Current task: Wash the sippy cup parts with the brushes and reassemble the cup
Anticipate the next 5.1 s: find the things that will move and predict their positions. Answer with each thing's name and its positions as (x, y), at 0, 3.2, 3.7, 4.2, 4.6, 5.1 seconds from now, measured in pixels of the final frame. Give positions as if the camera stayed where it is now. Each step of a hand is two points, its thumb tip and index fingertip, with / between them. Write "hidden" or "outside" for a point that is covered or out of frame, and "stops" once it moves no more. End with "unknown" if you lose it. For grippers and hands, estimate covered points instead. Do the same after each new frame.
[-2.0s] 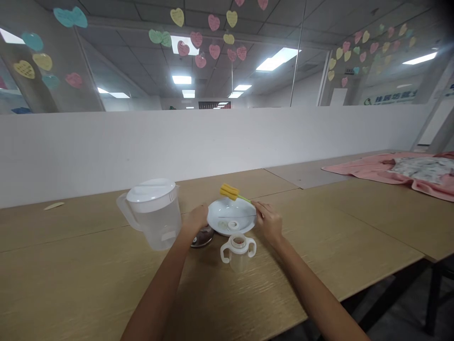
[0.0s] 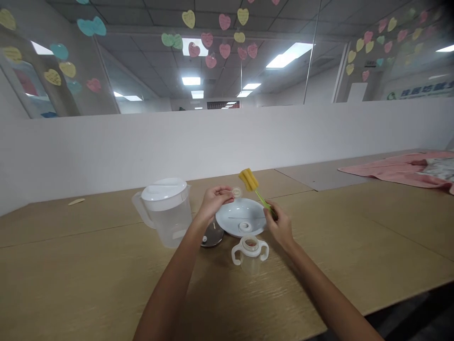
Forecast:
yellow sponge brush with green handle: (258, 194) (259, 190) (256, 210) (263, 201) (261, 201) (255, 202)
white screw collar ring: (245, 226) (245, 226) (245, 226) (245, 226) (242, 210) (239, 184)
clear silicone nipple: (236, 192) (214, 228) stops
right hand: (266, 211)/(263, 203) (272, 207)/(267, 200) (276, 215)/(269, 214) (281, 210)/(276, 209) (280, 211)/(274, 210) (274, 213)/(266, 208)

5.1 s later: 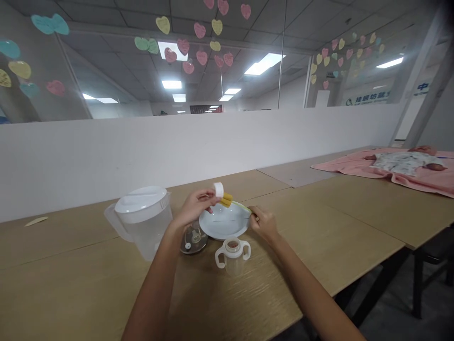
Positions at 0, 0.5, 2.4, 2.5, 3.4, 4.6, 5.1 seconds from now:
yellow sponge brush with green handle: (238, 205) (235, 208) (237, 202) (237, 202) (251, 193) (229, 197) (249, 190)
clear sippy cup body with white handles: (233, 255) (233, 255) (233, 255) (233, 255) (242, 233) (211, 199) (200, 199)
white screw collar ring: (219, 189) (221, 193) (194, 236) stops
left hand: (221, 199)/(220, 198) (220, 201)/(221, 201) (199, 234)/(199, 230) (199, 234)/(199, 230) (244, 243)/(241, 224) (215, 208)/(218, 191) (204, 204)/(214, 193)
right hand: (255, 213)/(248, 210) (250, 217)/(243, 214) (252, 214)/(248, 214) (252, 214)/(248, 214) (258, 207)/(258, 204) (236, 190)/(243, 196) (258, 186)/(258, 185)

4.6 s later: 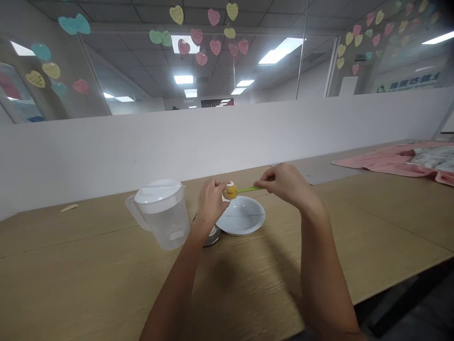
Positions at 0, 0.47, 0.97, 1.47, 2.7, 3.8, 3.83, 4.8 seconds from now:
yellow sponge brush with green handle: (245, 190) (267, 184) (265, 201) (264, 220) stops
thin wire straw brush: (245, 215) (245, 215) (245, 215) (245, 215) (264, 161) (254, 160) (254, 161) (243, 162)
clear sippy cup body with white handles: (224, 192) (213, 192) (248, 213) (257, 244) (251, 245) stops
left hand: (228, 201)/(231, 185) (217, 198)/(227, 187) (251, 215)/(245, 184) (256, 257)/(264, 232) unknown
right hand: (252, 184)/(259, 191) (277, 181)/(277, 179) (265, 204)/(264, 204) (261, 204)/(266, 206) (268, 170)/(258, 165) (255, 156)/(253, 169) (256, 156)/(253, 169) (244, 161)/(243, 174)

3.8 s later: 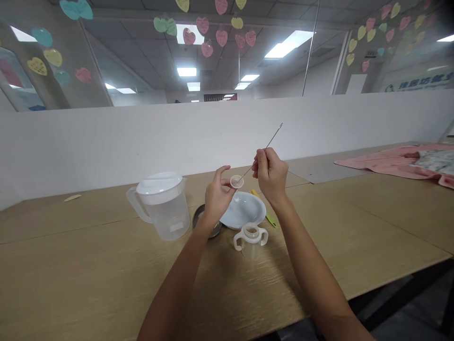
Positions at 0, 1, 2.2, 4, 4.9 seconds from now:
thin wire straw brush: (262, 152) (251, 155) (235, 173) hidden hidden
clear straw with white weight: hidden hidden hidden (242, 196) (235, 209)
left hand: (237, 186)/(229, 168) (235, 185)/(228, 168) (237, 184)/(228, 164) (240, 189)/(247, 189) (237, 201)/(241, 199)
right hand: (260, 151)/(256, 164) (248, 156)/(246, 169) (237, 166)/(236, 177) unknown

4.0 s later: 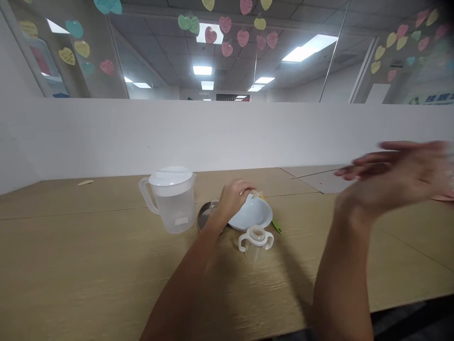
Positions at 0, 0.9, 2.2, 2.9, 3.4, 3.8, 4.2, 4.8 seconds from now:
white screw collar ring: hidden (218, 222) (218, 222) (244, 211) (269, 199) (268, 213) (259, 226) (264, 224)
clear silicone nipple: hidden hidden hidden hidden (269, 197) (268, 210) (259, 221) (264, 221)
clear straw with white weight: (252, 197) (242, 209) hidden hidden hidden hidden hidden hidden
left hand: (250, 190)/(258, 191) (245, 202)/(248, 200) (216, 220)/(218, 214) (242, 194)/(241, 195) (264, 206)/(266, 204) (255, 238)/(256, 204) (260, 240)/(255, 206) (260, 243)/(256, 220)

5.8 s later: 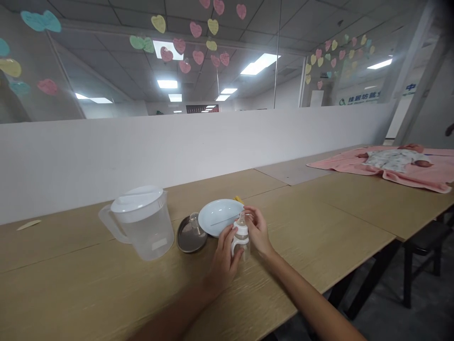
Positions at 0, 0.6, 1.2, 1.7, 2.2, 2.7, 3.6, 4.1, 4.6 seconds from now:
clear sippy cup body with white handles: (240, 244) (238, 246) (239, 247) (240, 247) (240, 246) (233, 247) (234, 249) (232, 249) (231, 247)
white screw collar ring: (241, 228) (239, 228) (240, 230) (240, 231) (240, 230) (235, 234) stops
clear silicone nipple: (242, 220) (239, 222) (241, 226) (240, 226) (240, 225) (233, 229) stops
left hand: (239, 248)/(237, 229) (239, 249)/(242, 239) (239, 249)/(236, 235) (239, 249)/(234, 226) (239, 249)/(231, 226) (238, 251)/(224, 225) (241, 249)/(232, 230) (221, 235)/(219, 218) (194, 230)/(198, 217)
right hand: (245, 216)/(244, 210) (243, 223)/(240, 219) (250, 226)/(246, 219) (251, 225)/(247, 225) (248, 230)/(242, 219) (238, 240)/(234, 228) (238, 239)/(234, 231) (235, 240)/(232, 229) (233, 240)/(230, 228)

